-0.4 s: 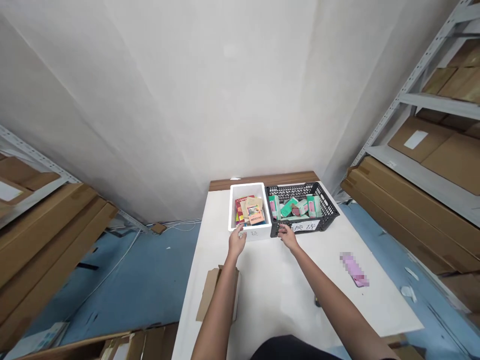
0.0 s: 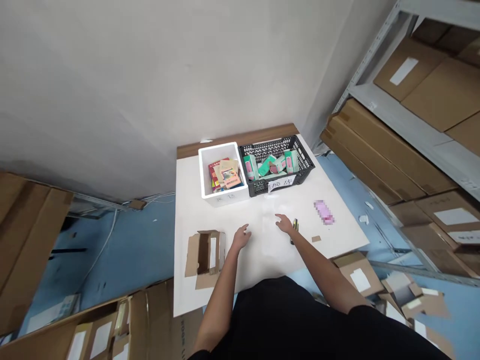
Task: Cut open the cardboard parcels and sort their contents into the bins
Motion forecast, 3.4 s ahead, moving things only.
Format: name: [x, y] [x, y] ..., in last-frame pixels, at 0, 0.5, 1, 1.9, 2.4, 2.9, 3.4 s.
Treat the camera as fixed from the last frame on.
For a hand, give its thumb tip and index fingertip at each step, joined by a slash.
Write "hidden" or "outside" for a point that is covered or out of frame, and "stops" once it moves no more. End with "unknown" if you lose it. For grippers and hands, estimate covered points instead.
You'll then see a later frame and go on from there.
small open cardboard box: [205, 255] [205, 255] [205, 255] [215, 256] [220, 248] [231, 246] [244, 241]
translucent white wrapping sheet: [269, 234] [272, 232] [270, 236] [207, 232] [225, 238] [231, 239] [244, 241]
left hand: [251, 232]/[249, 225] [275, 268]/[275, 259] [275, 244]/[276, 235] [214, 277]/[213, 262] [217, 271]/[215, 267] [222, 275]/[225, 268] [230, 268]/[235, 264]
right hand: [277, 223]/[274, 215] [279, 245]/[274, 238] [273, 242]/[270, 241] [194, 249]/[198, 244] [227, 251]/[226, 249] [221, 264]/[220, 262] [247, 271]/[246, 256]

